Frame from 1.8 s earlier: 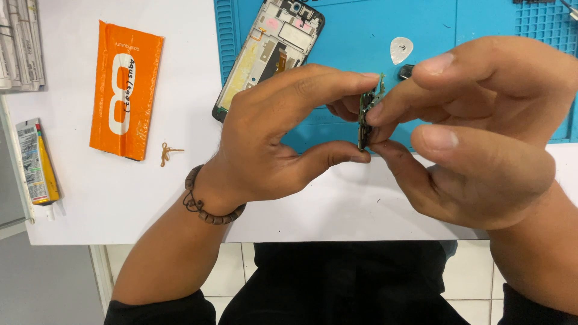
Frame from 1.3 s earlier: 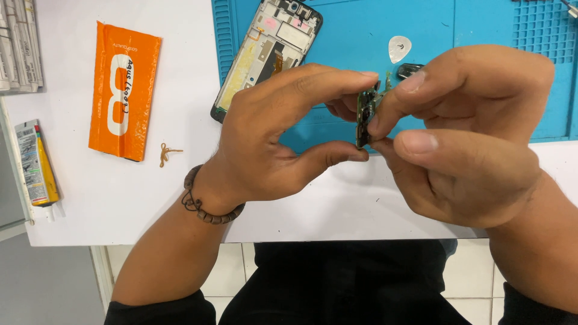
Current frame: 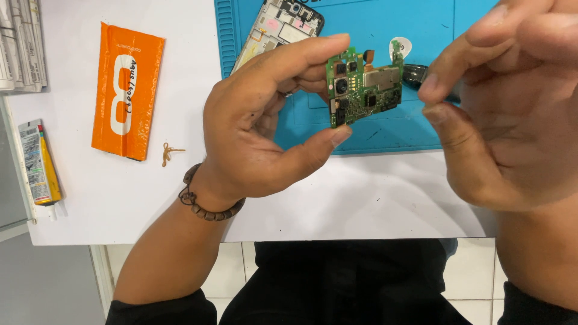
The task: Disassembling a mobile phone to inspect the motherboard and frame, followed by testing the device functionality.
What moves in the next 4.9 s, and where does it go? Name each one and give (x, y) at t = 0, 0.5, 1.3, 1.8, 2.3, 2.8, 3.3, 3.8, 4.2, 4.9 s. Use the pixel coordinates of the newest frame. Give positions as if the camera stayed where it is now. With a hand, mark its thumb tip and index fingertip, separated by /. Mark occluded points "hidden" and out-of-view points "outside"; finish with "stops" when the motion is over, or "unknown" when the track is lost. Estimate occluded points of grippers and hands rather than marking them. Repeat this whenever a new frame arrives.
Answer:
green phone motherboard: (365, 88) (286, 17) (369, 85) (457, 189) (484, 151) outside (457, 6) outside (497, 10) (436, 114)
phone frame with screen and flex cable: (278, 29) (278, 29) (278, 29) (278, 29) (280, 63) (328, 72) (397, 81) (338, 44) (346, 89) (367, 95)
left hand: (349, 127)/(333, 44) (271, 45)/outside (342, 117)/(335, 50) (422, 217)/(459, 173) (294, 102)/(247, 28) (352, 103)/(288, 2) (403, 123)/(357, 17) (310, 64)/outside (336, 89)/(365, 41) (349, 90)/(364, 39)
right hand: (435, 98)/(503, 34) outside (481, 318)/(457, 297) (455, 203)/(445, 197) (505, 165)/(492, 187) outside (490, 9)/outside outside (530, 5)/outside (401, 95)/(398, 80)

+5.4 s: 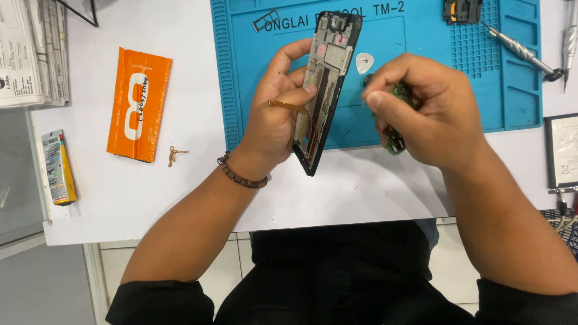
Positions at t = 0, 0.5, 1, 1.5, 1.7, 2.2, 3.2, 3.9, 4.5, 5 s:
green phone motherboard: (394, 126) (505, 276) outside outside outside hidden hidden hidden hidden hidden
phone frame with screen and flex cable: (325, 90) (343, 108) (415, 131) (446, 132) (446, 130) (444, 130) (398, 128) (337, 104) (329, 113) (249, 143)
black vape pen: (399, 89) (399, 89) (399, 89) (399, 89) (399, 89) (399, 89) (399, 89) (400, 90) (415, 88) (324, 176)
left hand: (315, 84)/(319, 45) (336, 102)/(341, 70) (402, 129)/(393, 81) (426, 136)/(412, 99) (427, 135)/(413, 99) (451, 143)/(443, 96) (401, 133)/(390, 132) (325, 113)/(313, 113) (322, 122)/(310, 124) (250, 147)/(240, 150)
right hand: (374, 96)/(372, 103) (480, 269)/(482, 267) outside outside outside (440, 138)/(438, 132) (399, 144)/(396, 129) (400, 106)/(410, 70) (408, 103)/(410, 78) (282, 151)/(281, 141)

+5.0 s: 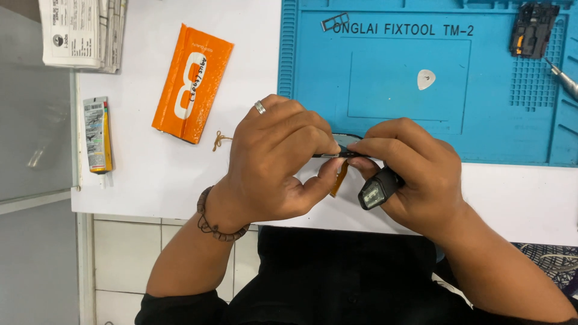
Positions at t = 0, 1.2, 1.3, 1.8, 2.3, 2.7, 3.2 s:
phone frame with screen and flex cable: (345, 149) (397, 135) (398, 129) (403, 130) (422, 136) (433, 148) (393, 127)
black vape pen: (381, 188) (393, 196) (393, 192) (480, 145) (460, 133) (458, 132) (475, 138)
left hand: (342, 153)/(329, 154) (399, 144)/(385, 142) (400, 137)/(387, 136) (394, 131)/(383, 131) (411, 139)/(401, 140) (417, 155)/(408, 157) (375, 122)/(368, 117)
right hand: (356, 159)/(354, 149) (405, 146)/(401, 138) (405, 143)/(402, 134) (466, 138)/(475, 117) (469, 143)/(481, 120) (468, 147)/(481, 122) outside

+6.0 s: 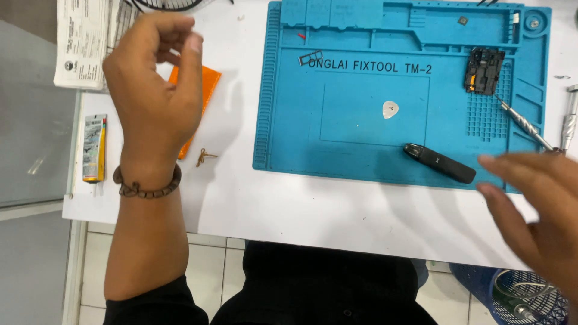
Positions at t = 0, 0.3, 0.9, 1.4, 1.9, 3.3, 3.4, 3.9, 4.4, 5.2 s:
orange packet with a white 8: (201, 99) (194, 98) (275, 44) outside outside stops
small black SIM tray: (311, 58) (311, 58) (311, 58) (311, 58) (311, 58) (311, 58) (311, 58) (326, 39) hidden hidden
tiny red scrap: (302, 36) (302, 36) (302, 36) (302, 36) (302, 36) (302, 36) (302, 36) (302, 36) (302, 36) (427, 192)
left hand: (194, 46)/(199, 35) (210, 117)/(183, 90) (272, 75)/(271, 39) outside (456, 11)/outside (315, 46)/(309, 37) (312, 52)/(307, 40) (316, 39)/(313, 43) unknown
right hand: (478, 188)/(479, 151) (445, 215)/(443, 206) (436, 212)/(439, 201) (460, 218)/(461, 211) (458, 214)/(459, 208) (445, 213)/(443, 206) (444, 213)/(442, 205) (441, 213)/(439, 204) (443, 213)/(441, 205) (482, 239)/(504, 225)

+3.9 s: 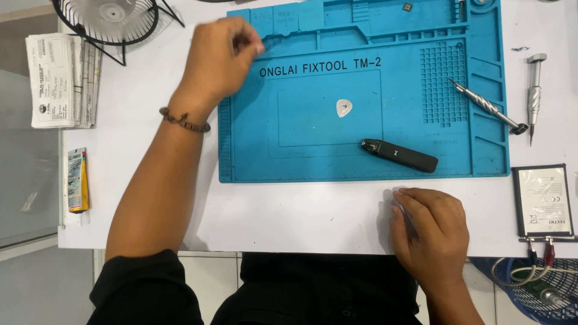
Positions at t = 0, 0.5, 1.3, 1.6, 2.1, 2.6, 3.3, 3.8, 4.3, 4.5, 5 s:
blue smartphone: outside outside outside outside outside outside outside (309, 104) (296, 104) (300, 99) (289, 120)
tiny red scrap: (249, 46) (249, 46) (383, 184) (449, 251) hidden hidden hidden hidden hidden hidden hidden
right hand: (399, 203)/(396, 194) (400, 202)/(397, 195) (426, 228)/(442, 211) (489, 272)/(491, 265) outside outside outside (349, 133)/(337, 115) (333, 125)/(322, 110) (331, 132)/(330, 109) (299, 162)/(310, 110)

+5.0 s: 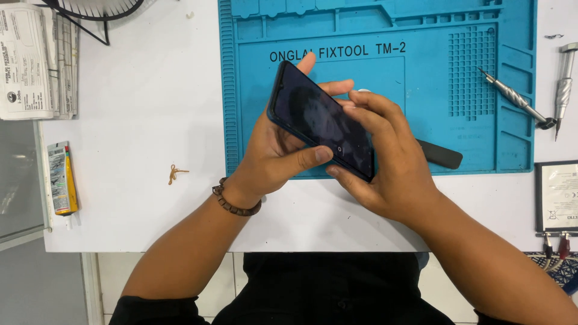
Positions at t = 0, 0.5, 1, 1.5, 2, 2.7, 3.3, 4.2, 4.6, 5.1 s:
black vape pen: (439, 155) (439, 155) (427, 154) (416, 152) (436, 121) stops
blue smartphone: (321, 120) (327, 116) (338, 117) (334, 108) (339, 123) (328, 118) (327, 126) (320, 129) (325, 132) (323, 134)
left hand: (329, 149)/(307, 59) (325, 145)/(308, 61) (329, 147)/(311, 77) (313, 136)/(298, 72) (316, 149)/(309, 81) (322, 139)/(296, 59) (336, 147)/(301, 64) (339, 158)/(299, 66) (343, 160)/(303, 67) (344, 159)/(300, 68)
right hand: (328, 165)/(347, 109) (333, 150)/(366, 97) (355, 148)/(360, 87) (414, 168)/(428, 136) (397, 143)/(428, 80) (331, 160)/(331, 99) (490, 31)/(495, 26) outside outside/(521, 1) outside/(523, 1)

